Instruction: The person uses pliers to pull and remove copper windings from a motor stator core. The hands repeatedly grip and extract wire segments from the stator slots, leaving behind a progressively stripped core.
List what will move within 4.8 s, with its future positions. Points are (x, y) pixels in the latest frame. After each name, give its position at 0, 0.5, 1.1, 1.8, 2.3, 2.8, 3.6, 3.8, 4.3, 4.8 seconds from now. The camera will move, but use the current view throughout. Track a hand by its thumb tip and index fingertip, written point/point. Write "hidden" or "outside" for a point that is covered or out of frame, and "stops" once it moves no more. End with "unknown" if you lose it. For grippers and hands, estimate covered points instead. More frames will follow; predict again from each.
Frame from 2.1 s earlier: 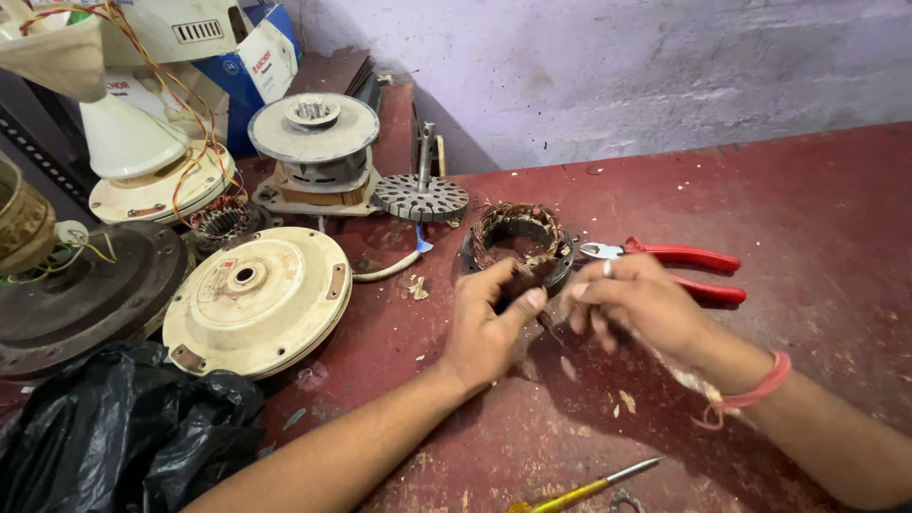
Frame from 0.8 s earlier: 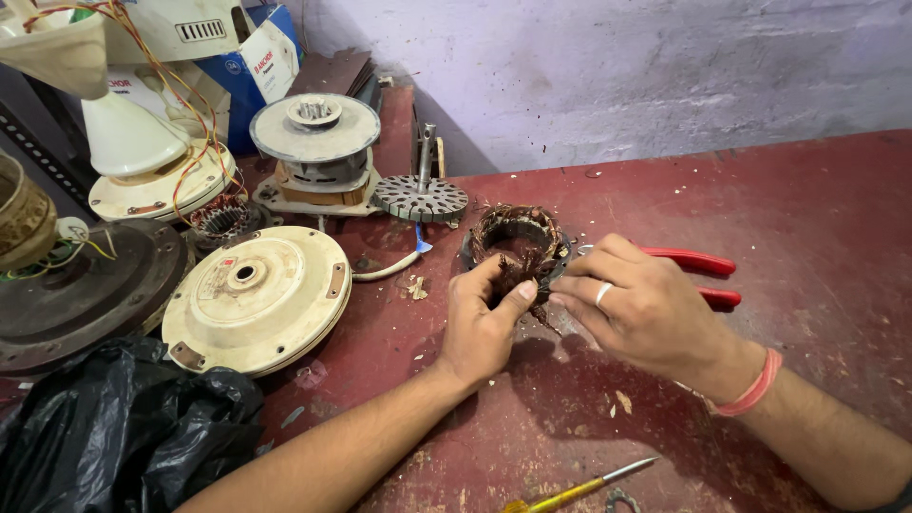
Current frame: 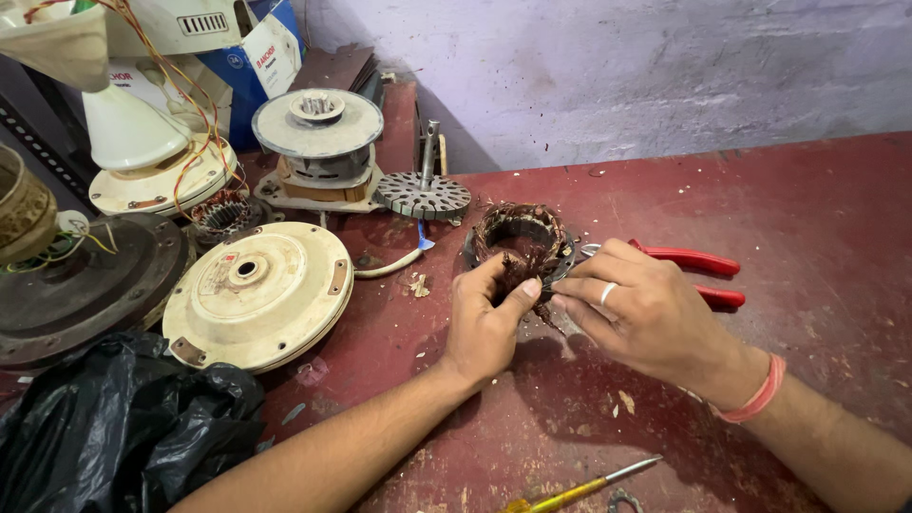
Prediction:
left hand: (535, 281)/(539, 285) (532, 277)/(533, 285) (544, 289)/(538, 293) (522, 273)/(531, 262) (538, 283)/(538, 282) (531, 276)/(536, 276) (506, 248)/(510, 238) (506, 247)/(510, 237) (516, 256)/(519, 244) (519, 261)/(523, 249)
right hand: (559, 308)/(560, 293) (586, 296)/(568, 278) (578, 290)/(578, 306) (559, 299)/(561, 273) (582, 290)/(577, 303) (561, 296)/(569, 285) (549, 300)/(546, 282) (558, 300)/(549, 264) (545, 294)/(533, 278) (543, 291)/(540, 271)

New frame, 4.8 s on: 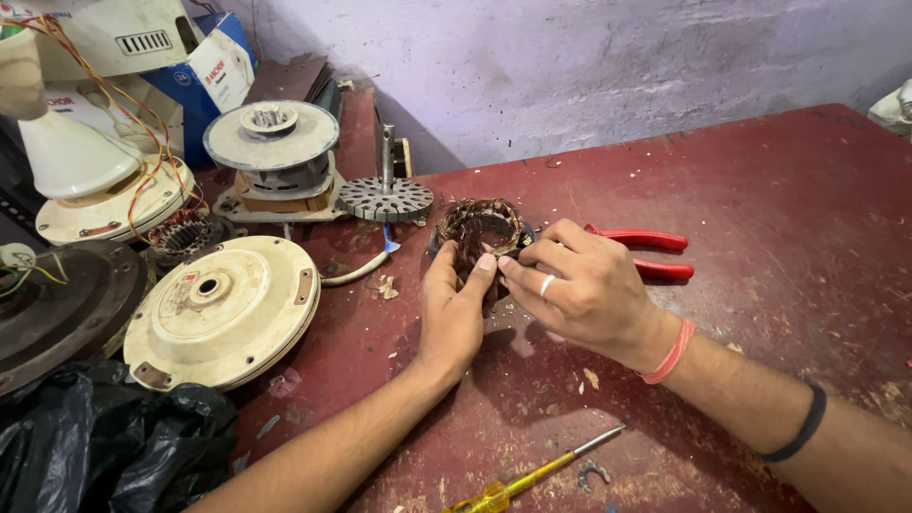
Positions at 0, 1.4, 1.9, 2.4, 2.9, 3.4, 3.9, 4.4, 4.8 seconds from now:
left hand: (486, 255)/(489, 244) (510, 265)/(506, 264) (504, 265)/(503, 256) (495, 266)/(504, 253) (495, 264)/(505, 253) (501, 269)/(511, 264) (497, 272)/(508, 269) (504, 271)/(513, 263) (506, 274)/(516, 271)
right hand: (510, 282)/(505, 263) (529, 275)/(523, 280) (538, 267)/(531, 258) (517, 293)/(527, 273) (516, 291)/(523, 273) (520, 295)/(522, 301) (521, 290)/(520, 288) (529, 279)/(520, 277) (530, 276)/(523, 264)

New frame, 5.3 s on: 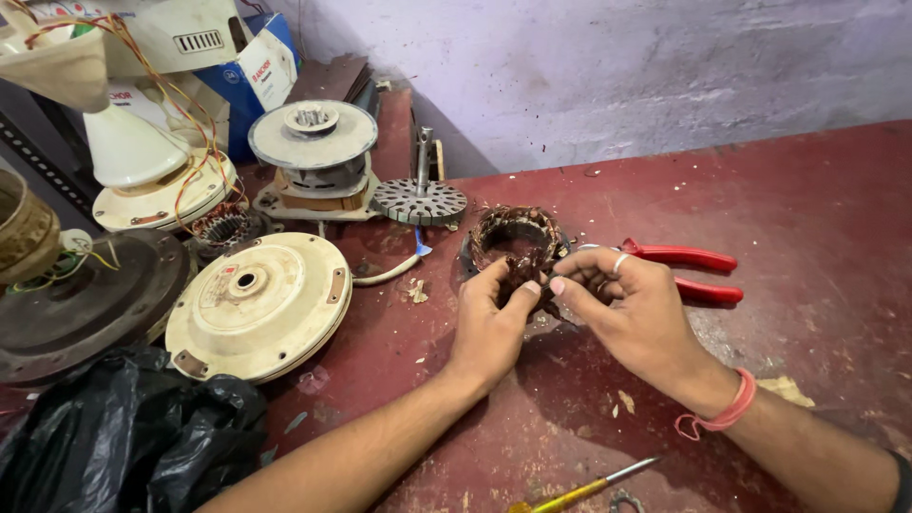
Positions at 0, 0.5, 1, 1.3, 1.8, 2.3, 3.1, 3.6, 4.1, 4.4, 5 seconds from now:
left hand: (533, 283)/(541, 279) (538, 283)/(546, 277) (545, 286)/(553, 284) (539, 275)/(544, 281) (539, 274)/(543, 283) (531, 272)/(540, 273) (529, 266)/(534, 275) (532, 265)/(537, 266) (531, 261)/(538, 265) (534, 262)/(540, 261) (539, 263)/(544, 263)
right hand: (560, 286)/(554, 275) (567, 284)/(559, 267) (572, 291)/(571, 295) (581, 291)/(578, 296) (567, 293)/(562, 294) (570, 286)/(561, 270) (564, 285)/(557, 281) (569, 285)/(564, 251) (565, 282)/(561, 266) stops

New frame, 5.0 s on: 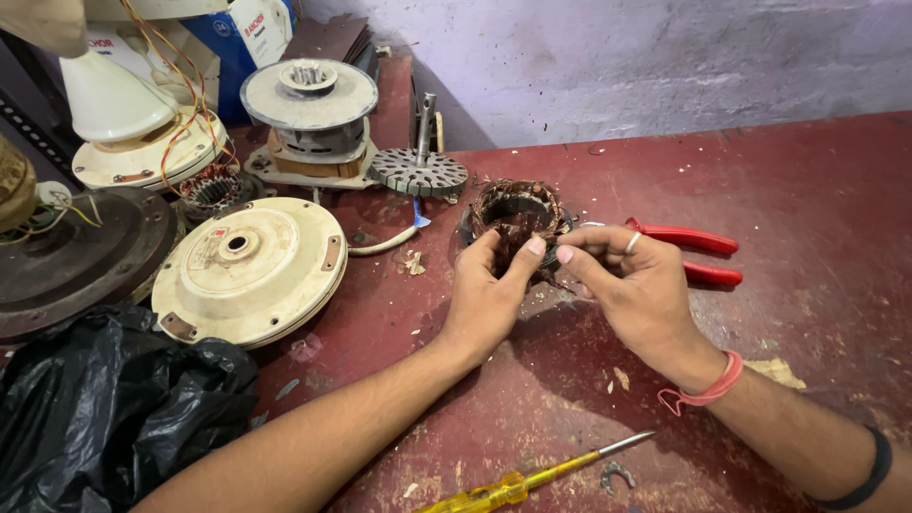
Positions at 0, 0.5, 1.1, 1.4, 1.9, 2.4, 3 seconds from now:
left hand: (538, 240)/(543, 241) (539, 243)/(544, 250) (529, 244)/(536, 254) (536, 242)/(538, 253) (539, 246)/(545, 256) (557, 269)/(554, 268) (543, 253)/(549, 256)
right hand: (566, 255)/(561, 242) (570, 261)/(566, 263) (564, 267)/(560, 271) (561, 273)/(559, 273) (568, 262)/(563, 233) (574, 268)/(577, 266) (602, 232)/(594, 223)

